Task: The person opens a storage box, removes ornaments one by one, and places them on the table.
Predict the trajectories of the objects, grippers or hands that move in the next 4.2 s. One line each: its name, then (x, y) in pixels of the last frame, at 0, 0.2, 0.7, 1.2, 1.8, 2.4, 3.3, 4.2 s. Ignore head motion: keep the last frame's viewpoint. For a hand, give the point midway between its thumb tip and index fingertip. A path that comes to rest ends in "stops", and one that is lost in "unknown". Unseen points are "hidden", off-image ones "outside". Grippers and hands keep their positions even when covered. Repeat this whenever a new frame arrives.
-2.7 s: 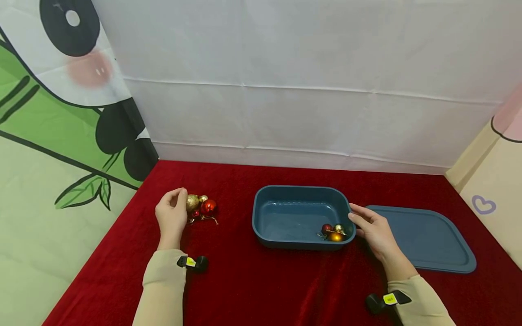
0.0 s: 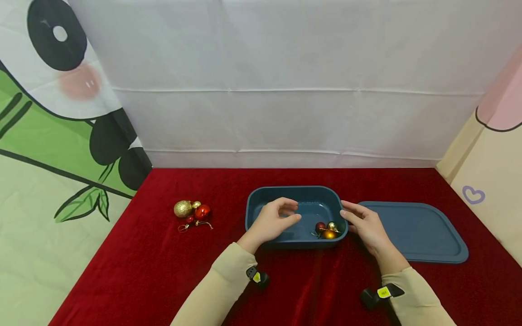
dark red ball ornament: (321, 227) (321, 227) (321, 227) (321, 227) (318, 225) (311, 218) (293, 212) (271, 206)
left hand: (292, 210) (298, 213) (314, 221) (317, 224) (314, 223) (307, 217) (288, 211) (266, 203)

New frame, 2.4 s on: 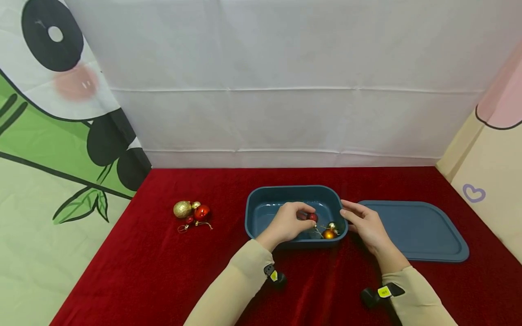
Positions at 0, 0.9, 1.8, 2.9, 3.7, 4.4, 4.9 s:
dark red ball ornament: (312, 218) (293, 213) (271, 206) (240, 203) (213, 212) (191, 216) (184, 222)
left hand: (308, 216) (289, 211) (266, 203) (234, 201) (208, 210) (186, 213) (179, 220)

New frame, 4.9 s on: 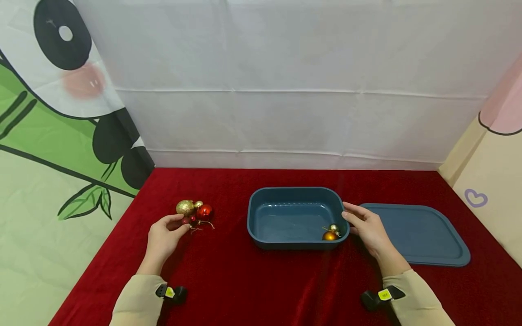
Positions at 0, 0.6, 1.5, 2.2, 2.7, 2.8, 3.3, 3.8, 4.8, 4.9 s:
dark red ball ornament: (185, 222) (185, 226) hidden (189, 240) stops
left hand: (181, 219) (182, 223) (198, 209) (233, 207) (255, 206) (259, 206) (276, 209) (294, 212) (319, 220) (321, 221)

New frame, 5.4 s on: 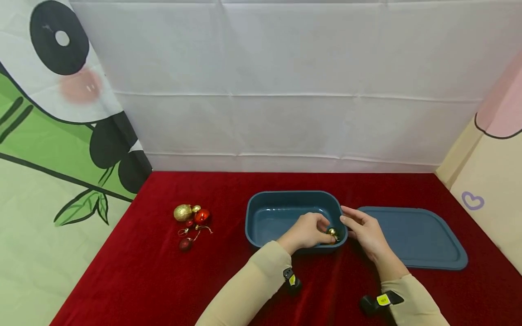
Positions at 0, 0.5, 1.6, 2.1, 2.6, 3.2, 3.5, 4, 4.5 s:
orange-gold ball ornament: (327, 238) (327, 235) (322, 230) (312, 221) (297, 213) (279, 208) (266, 207) (246, 205) (227, 207)
left hand: (324, 232) (324, 234) (316, 228) (306, 219) (290, 210) (271, 206) (259, 204) (239, 204) (220, 205)

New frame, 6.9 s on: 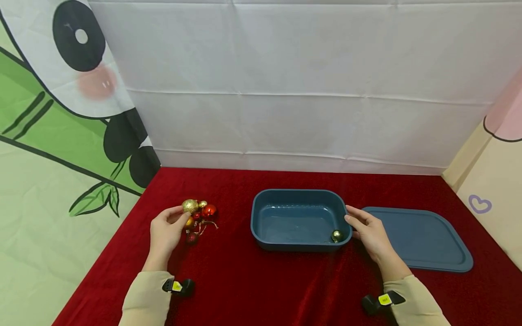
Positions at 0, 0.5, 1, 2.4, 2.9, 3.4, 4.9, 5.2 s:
small shiny gold ball ornament: (337, 236) (337, 236) (337, 236) (337, 236) (337, 236) (337, 236) (329, 230) (321, 227)
left hand: (181, 210) (205, 205) (242, 204) (305, 214) (320, 218) (331, 227) (323, 226) (314, 222)

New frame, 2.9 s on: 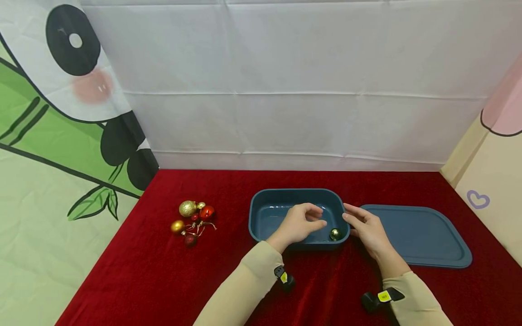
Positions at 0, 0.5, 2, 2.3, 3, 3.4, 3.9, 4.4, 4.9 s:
small shiny gold ball ornament: (335, 235) (335, 235) (325, 229) (317, 226) (301, 219) (290, 214) (276, 206) (256, 203) (235, 207)
left hand: (317, 217) (328, 226) (320, 225) (311, 222) (295, 215) (284, 210) (268, 203) (249, 200) (228, 204)

